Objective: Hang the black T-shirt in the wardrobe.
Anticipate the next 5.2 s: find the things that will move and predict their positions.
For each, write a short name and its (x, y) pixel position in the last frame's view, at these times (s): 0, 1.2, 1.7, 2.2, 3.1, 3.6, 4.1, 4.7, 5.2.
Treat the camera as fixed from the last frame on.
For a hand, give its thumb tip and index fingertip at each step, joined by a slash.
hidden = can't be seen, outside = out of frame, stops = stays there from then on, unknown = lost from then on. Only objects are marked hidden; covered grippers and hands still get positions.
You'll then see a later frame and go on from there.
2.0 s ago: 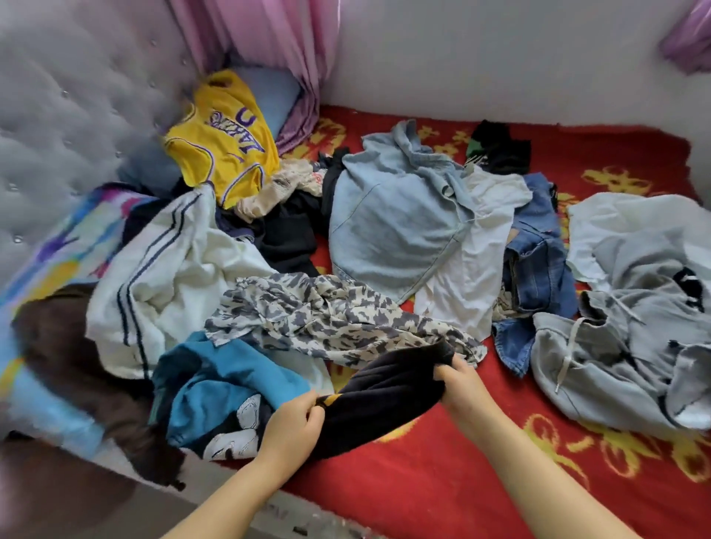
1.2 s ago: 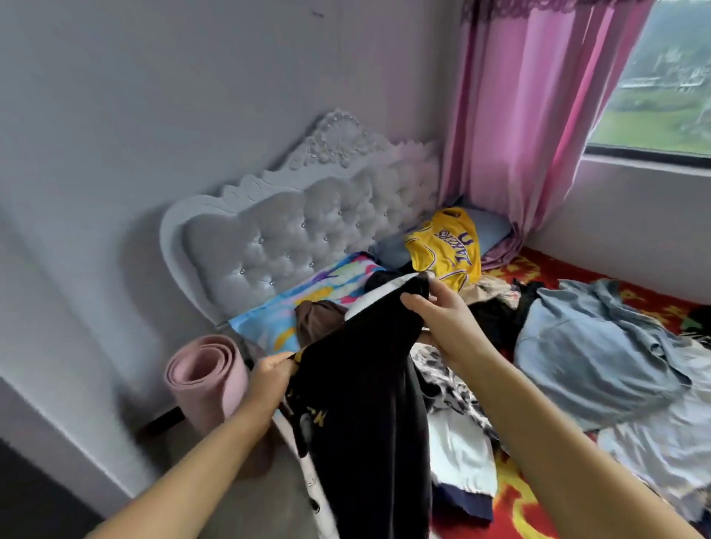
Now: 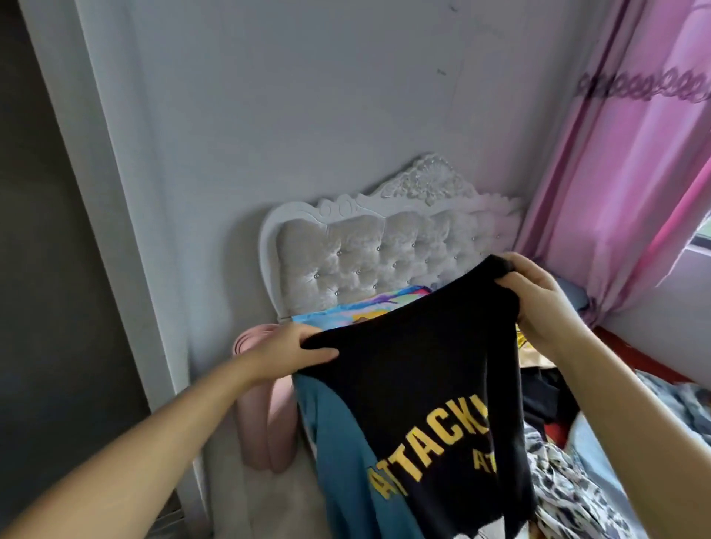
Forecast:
black and blue long-sleeved shirt: (417, 417) (8, 516) outside outside outside outside outside outside outside
blue wire hanger: hidden hidden hidden (4, 60) (31, 53) outside outside outside outside
left hand: (338, 350)/(314, 362) outside outside outside outside outside outside outside outside
right hand: (489, 278)/(479, 265) (49, 461)/(65, 443) (17, 371)/(31, 349) outside/(36, 244) (76, 52)/(84, 40) (3, 164)/(0, 173) outside outside outside

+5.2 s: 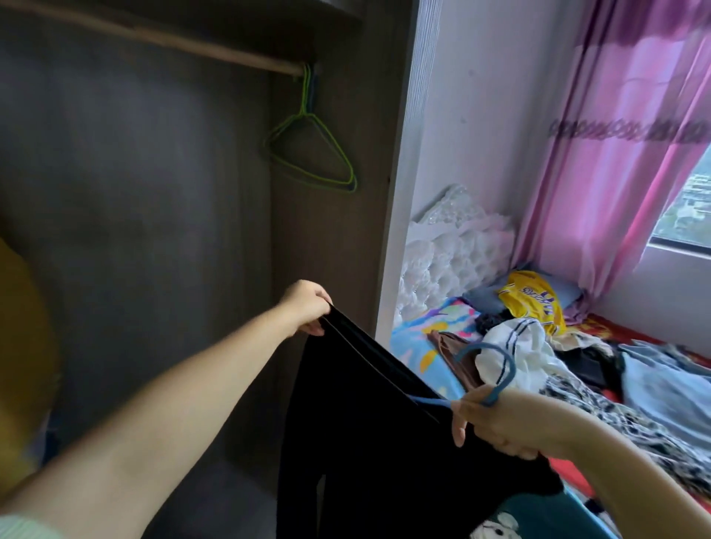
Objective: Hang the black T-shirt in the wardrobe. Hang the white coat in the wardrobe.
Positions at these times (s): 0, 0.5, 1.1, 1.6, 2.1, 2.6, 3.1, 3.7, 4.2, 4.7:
black and blue long-sleeved shirt: (389, 467) (403, 458) (338, 390) (147, 276) outside outside outside hidden hidden hidden
blue wire hanger: (444, 403) (418, 334) (302, 244) (21, 116) outside outside outside hidden hidden hidden
left hand: (317, 314)/(334, 311) (360, 333)/(361, 316) (264, 258)/(256, 277) (163, 236)/(136, 197) outside outside (184, 229)/(192, 193) (448, 421)/(458, 405) (509, 399)/(514, 392) (541, 378)/(543, 374)
right hand: (447, 395)/(456, 435) (406, 338)/(405, 353) (380, 304)/(365, 305) (119, 161)/(107, 177) outside outside (217, 209)/(223, 201) (527, 459)/(527, 455) (584, 447)/(590, 449) (598, 411)/(602, 415)

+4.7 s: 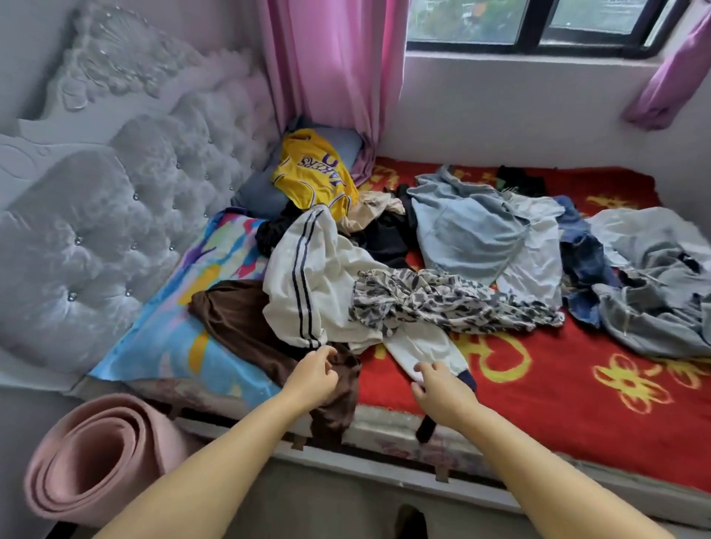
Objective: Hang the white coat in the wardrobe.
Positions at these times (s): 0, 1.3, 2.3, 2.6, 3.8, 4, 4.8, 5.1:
white coat with navy stripes: (320, 283) (315, 277) (451, 240) (450, 285) outside outside hidden hidden
left hand: (332, 370)/(336, 351) (290, 279)/(290, 275) (336, 225)/(316, 225) (380, 193)/(380, 203) outside outside unknown
right hand: (412, 378)/(416, 369) (304, 251)/(324, 264) (486, 179)/(461, 170) (459, 246)/(443, 193) unknown

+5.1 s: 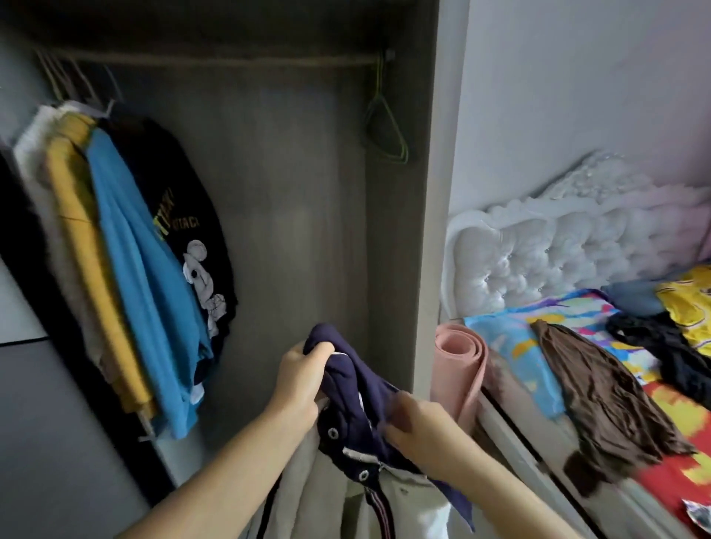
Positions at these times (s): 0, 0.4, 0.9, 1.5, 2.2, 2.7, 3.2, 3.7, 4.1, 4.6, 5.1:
white coat with navy stripes: (361, 461) (291, 409) (290, 323) (298, 269) (286, 292) (268, 309) (269, 308) (291, 309) (277, 263) (200, 194) (175, 197)
lime green wire hanger: (384, 128) (384, 128) (384, 128) (378, 132) (319, 188) (263, 168) (264, 251) (291, 258) (264, 203) (171, 112) (120, 87)
left hand: (327, 350)/(332, 352) (253, 317)/(258, 313) (224, 253)/(228, 259) (268, 195)/(274, 200) (259, 215)/(262, 223) (257, 224)/(257, 234) (241, 232)/(242, 234) (270, 252)/(262, 256) (263, 221)/(264, 215) (194, 145)/(194, 128) (133, 135)/(126, 116)
right hand: (382, 422)/(387, 413) (329, 394)/(351, 368) (359, 266)/(352, 266) (392, 109)/(395, 106) (336, 159)/(329, 166) (294, 180)/(279, 186) (275, 256)/(266, 272) (293, 265)/(285, 272) (268, 205)/(261, 204) (181, 108)/(174, 106) (131, 108)/(136, 114)

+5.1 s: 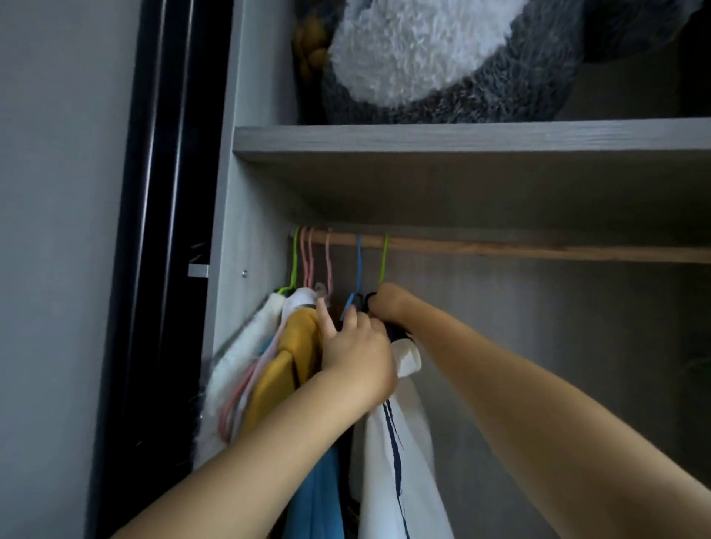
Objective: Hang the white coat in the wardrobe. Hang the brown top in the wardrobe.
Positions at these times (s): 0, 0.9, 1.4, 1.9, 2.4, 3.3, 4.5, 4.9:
white coat with navy stripes: (398, 450) (332, 481) stops
lime green wire hanger: (382, 278) (379, 300) stops
left hand: (376, 345)/(369, 314) outside unknown
right hand: (372, 300)/(372, 306) outside unknown

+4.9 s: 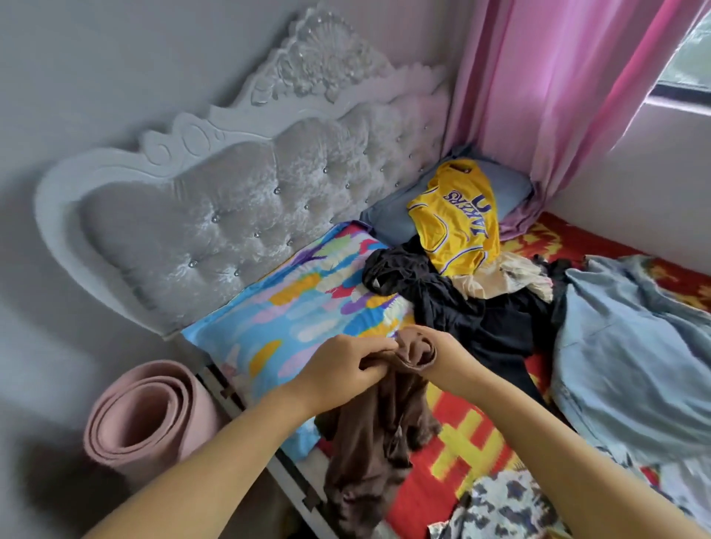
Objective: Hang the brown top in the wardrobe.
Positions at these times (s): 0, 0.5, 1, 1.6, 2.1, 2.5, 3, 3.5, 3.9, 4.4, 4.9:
brown top: (378, 428) (374, 497) outside hidden hidden hidden hidden hidden hidden hidden hidden
left hand: (386, 365)/(400, 349) (306, 471)/(290, 433) outside unknown
right hand: (402, 359)/(394, 350) (406, 409)/(343, 400) outside unknown

